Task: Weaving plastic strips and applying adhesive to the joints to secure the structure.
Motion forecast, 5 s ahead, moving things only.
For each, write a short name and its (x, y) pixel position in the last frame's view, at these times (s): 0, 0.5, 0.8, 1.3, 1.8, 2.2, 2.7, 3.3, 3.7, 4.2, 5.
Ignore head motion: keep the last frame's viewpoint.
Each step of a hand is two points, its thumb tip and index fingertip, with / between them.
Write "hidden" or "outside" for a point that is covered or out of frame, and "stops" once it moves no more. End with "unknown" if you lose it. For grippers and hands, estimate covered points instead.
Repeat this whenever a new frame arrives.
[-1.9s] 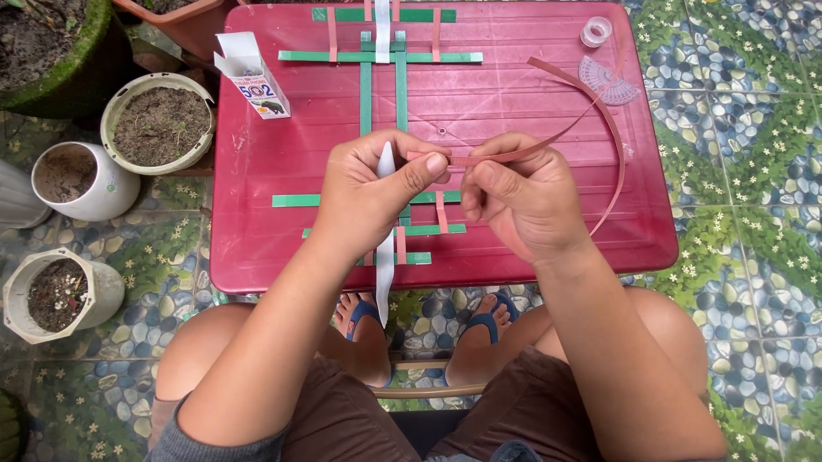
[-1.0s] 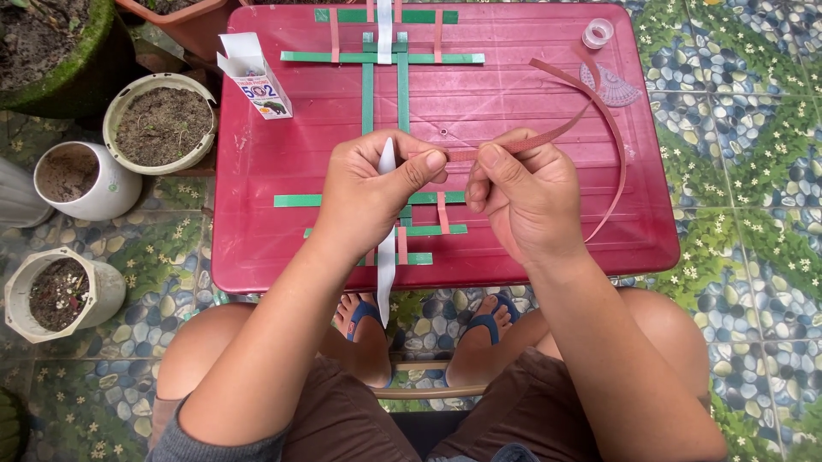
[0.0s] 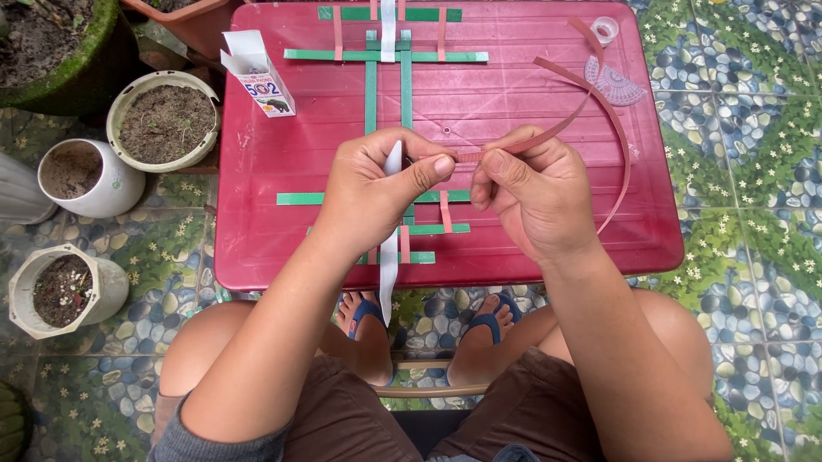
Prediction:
pink plastic strip: (578, 112) (577, 114) (577, 113) (569, 119) (572, 111) (545, 117) (577, 114) (590, 107) (594, 104) (609, 96) (676, 87)
woven green, pink and white strip frame: (388, 118) (388, 118) (388, 118) (388, 118) (388, 118) (388, 118) (388, 118) (388, 118) (387, 138) (386, 134) (420, 112)
white conical glue cap: (393, 158) (390, 153) (390, 154) (396, 158) (392, 156) (404, 176) (414, 199) (367, 201) (365, 211) (364, 213) (395, 183)
left hand: (454, 156)/(449, 151) (445, 149)/(442, 150) (445, 148)/(444, 148) (456, 155)/(452, 157) (449, 151)/(445, 154) (456, 182)/(448, 176) (436, 223)/(424, 211) (367, 254)/(402, 211) (349, 283)/(389, 201) (364, 254)/(385, 232) (398, 195)/(412, 188)
right hand: (490, 156)/(489, 149) (498, 152)/(491, 145) (498, 154)/(491, 143) (473, 166)/(472, 154) (498, 150)/(490, 144) (507, 145)/(504, 154) (541, 139)/(542, 149) (551, 130)/(549, 136) (543, 137)/(538, 135) (556, 127)/(554, 125) (639, 89)/(637, 100)

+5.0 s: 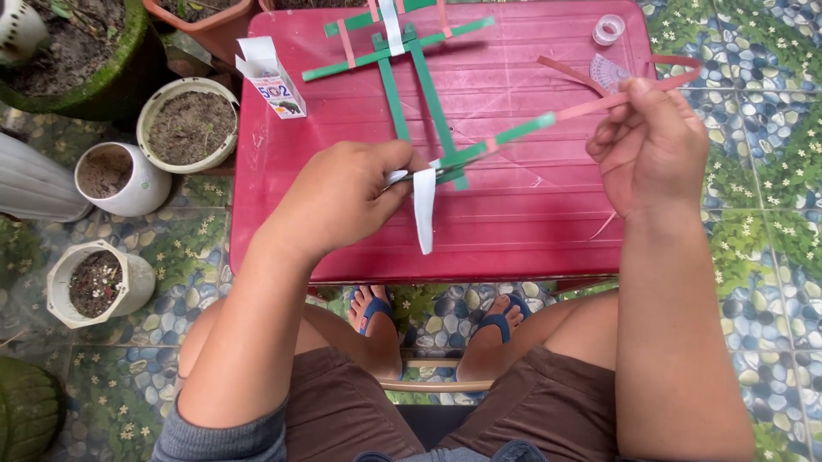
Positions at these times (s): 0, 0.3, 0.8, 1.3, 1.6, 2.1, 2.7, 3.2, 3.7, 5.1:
pink plastic strip: (668, 82) (703, 89) (740, 85) (729, 89) (722, 87) (702, 84) (624, 98) (572, 115) (542, 136) (528, 192)
woven green, pink and white strip frame: (419, 110) (500, 91) (437, 32) (433, 89) (430, 100) (417, 130) stops
small white glue bottle: hidden hidden (395, 197) (424, 288) (449, 315) (460, 272) hidden hidden hidden hidden
white conical glue cap: (396, 177) (417, 147) (314, 127) hidden hidden hidden (375, 157) (385, 167) (392, 169) (397, 173)
left hand: (398, 189)/(411, 182) (453, 148)/(470, 145) (369, 87)/(351, 87) (391, 214)/(398, 199) (424, 239)/(418, 217) (507, 266)/(513, 259) (405, 167)/(404, 153) (425, 161)/(424, 149) (433, 162)/(423, 135) (438, 176)/(425, 182)
right hand: (632, 85)/(631, 96) (692, 80)/(683, 81) (711, 75)/(704, 76) (696, 79)/(690, 81) (690, 78)/(685, 80) (667, 78)/(662, 87) (581, 104)/(584, 108) (534, 123)/(527, 123) (487, 149)/(474, 144) (546, 194)/(531, 166)

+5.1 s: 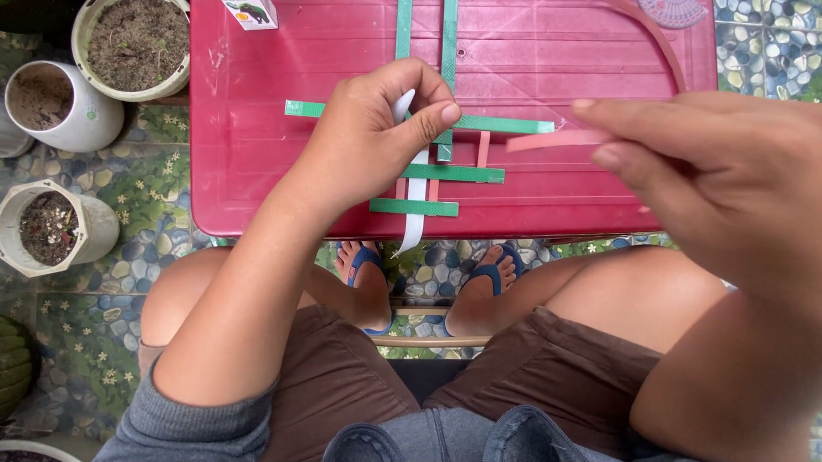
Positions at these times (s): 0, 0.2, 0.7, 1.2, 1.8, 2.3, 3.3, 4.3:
pink plastic strip: (578, 137) (570, 148) (522, 147) (493, 164) (534, 163) (492, 176) stops
white conical glue cap: (403, 104) (399, 103) (418, 130) (425, 141) (429, 142) (436, 160) (443, 193) (446, 191)
left hand: (457, 111)/(440, 119) (447, 113)/(437, 118) (445, 141)/(443, 136) (456, 150)/(465, 144) (460, 151)/(458, 157) (451, 170)/(463, 162) (444, 197)/(446, 186) (446, 198)/(438, 191)
right hand: (604, 141)/(587, 101) (600, 142)/(584, 124) (548, 141)/(559, 161) (516, 168)/(518, 184) (568, 159)/(565, 159) (511, 169)/(519, 178) (508, 168)/(511, 182) (508, 169)/(511, 182)

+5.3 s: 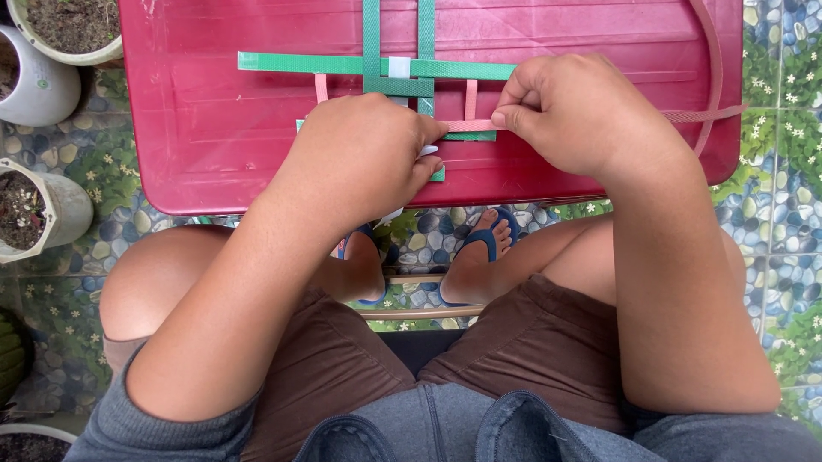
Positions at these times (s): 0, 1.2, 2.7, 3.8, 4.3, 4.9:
left hand: (434, 156)/(431, 139) (431, 156)/(420, 155) (426, 153)/(432, 133) (425, 154)/(430, 136) (426, 154)/(431, 135) (426, 154)/(421, 140)
right hand: (498, 111)/(504, 121) (497, 127)/(500, 127) (518, 121)/(502, 128) (498, 124)/(504, 127) stops

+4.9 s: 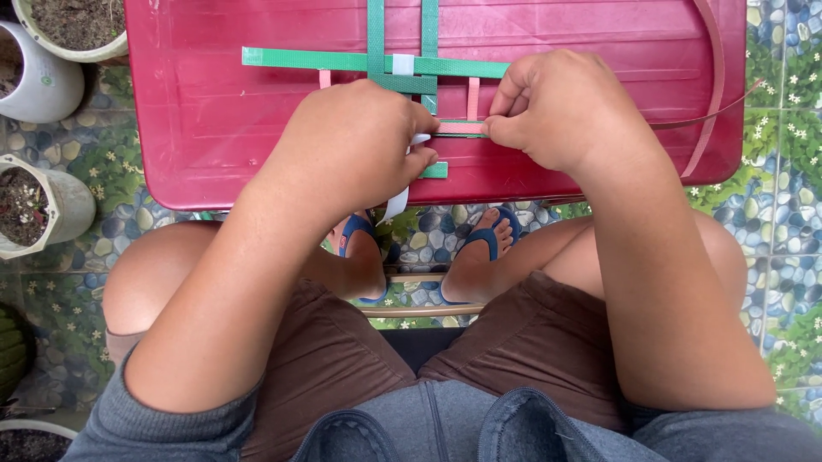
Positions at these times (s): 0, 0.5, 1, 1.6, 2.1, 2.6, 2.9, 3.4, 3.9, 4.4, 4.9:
pink plastic strip: (475, 127) (478, 128) (478, 129) (476, 130) (478, 128) (686, 135) (674, 110) outside outside outside outside
woven green, pink and white strip frame: (402, 19) (402, 19) (402, 19) (402, 19) (402, 19) outside outside outside outside outside outside
white conical glue cap: (420, 139) (424, 144) (422, 115) (390, 85) (396, 89) (365, 65) (347, 53) (347, 48) (353, 49) (356, 50) (399, 11)
left hand: (428, 152)/(422, 138) (429, 153)/(430, 141) (441, 128)/(452, 103) (420, 90)/(427, 79) (424, 94)/(429, 84) (399, 74)/(403, 64) (388, 61)/(394, 55) (390, 55)/(395, 52) (391, 66)/(403, 52) (383, 79)/(412, 53) (422, 25)/(455, 32)
right hand: (493, 125)/(498, 127) (492, 125)/(497, 127) (496, 125)/(499, 128) (496, 125)/(496, 127) (499, 122)/(497, 126) (503, 131)/(493, 124) (526, 133)/(492, 126) (573, 41)/(557, 44) (553, 60)/(543, 54) (568, 46)/(551, 42) (491, 78)/(480, 64)

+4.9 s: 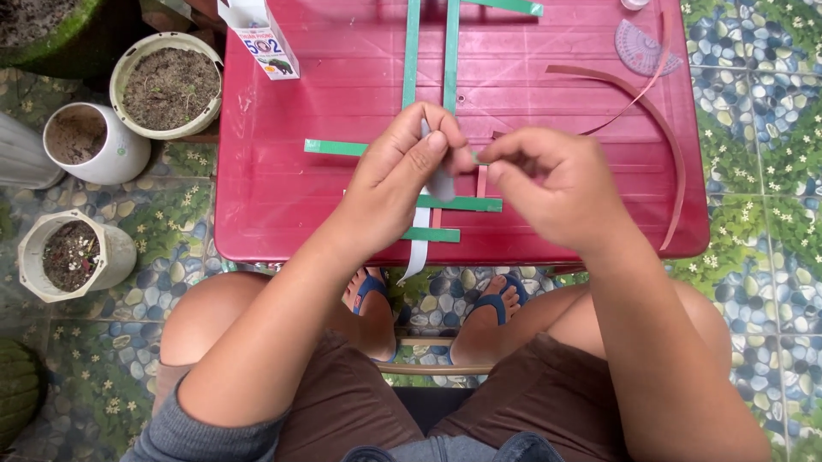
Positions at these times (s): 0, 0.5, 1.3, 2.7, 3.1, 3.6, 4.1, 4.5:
woven green, pink and white strip frame: (430, 77) (430, 77) (430, 77) (430, 77) (430, 77) (430, 77) (417, 121) (415, 128)
small white glue bottle: (441, 184) (461, 174) (451, 168) (576, 139) (569, 135) (557, 188) (522, 203) (521, 200)
white conical glue cap: (425, 130) hidden hidden (325, 104) (325, 113) (330, 123) stops
left hand: (440, 138)/(462, 142) (453, 145)/(497, 155) (418, 115)/(458, 134) (340, 113)/(332, 102) (343, 123)/(329, 106) (431, 213)/(421, 204) (428, 227)/(427, 210) (432, 226)/(430, 206)
right hand: (488, 170)/(480, 161) (446, 192)/(442, 210) (438, 185)/(427, 178) (552, 159)/(540, 149) (550, 158)/(542, 162) (543, 206)/(548, 175) (516, 218)/(524, 196) (516, 212)/(522, 193)

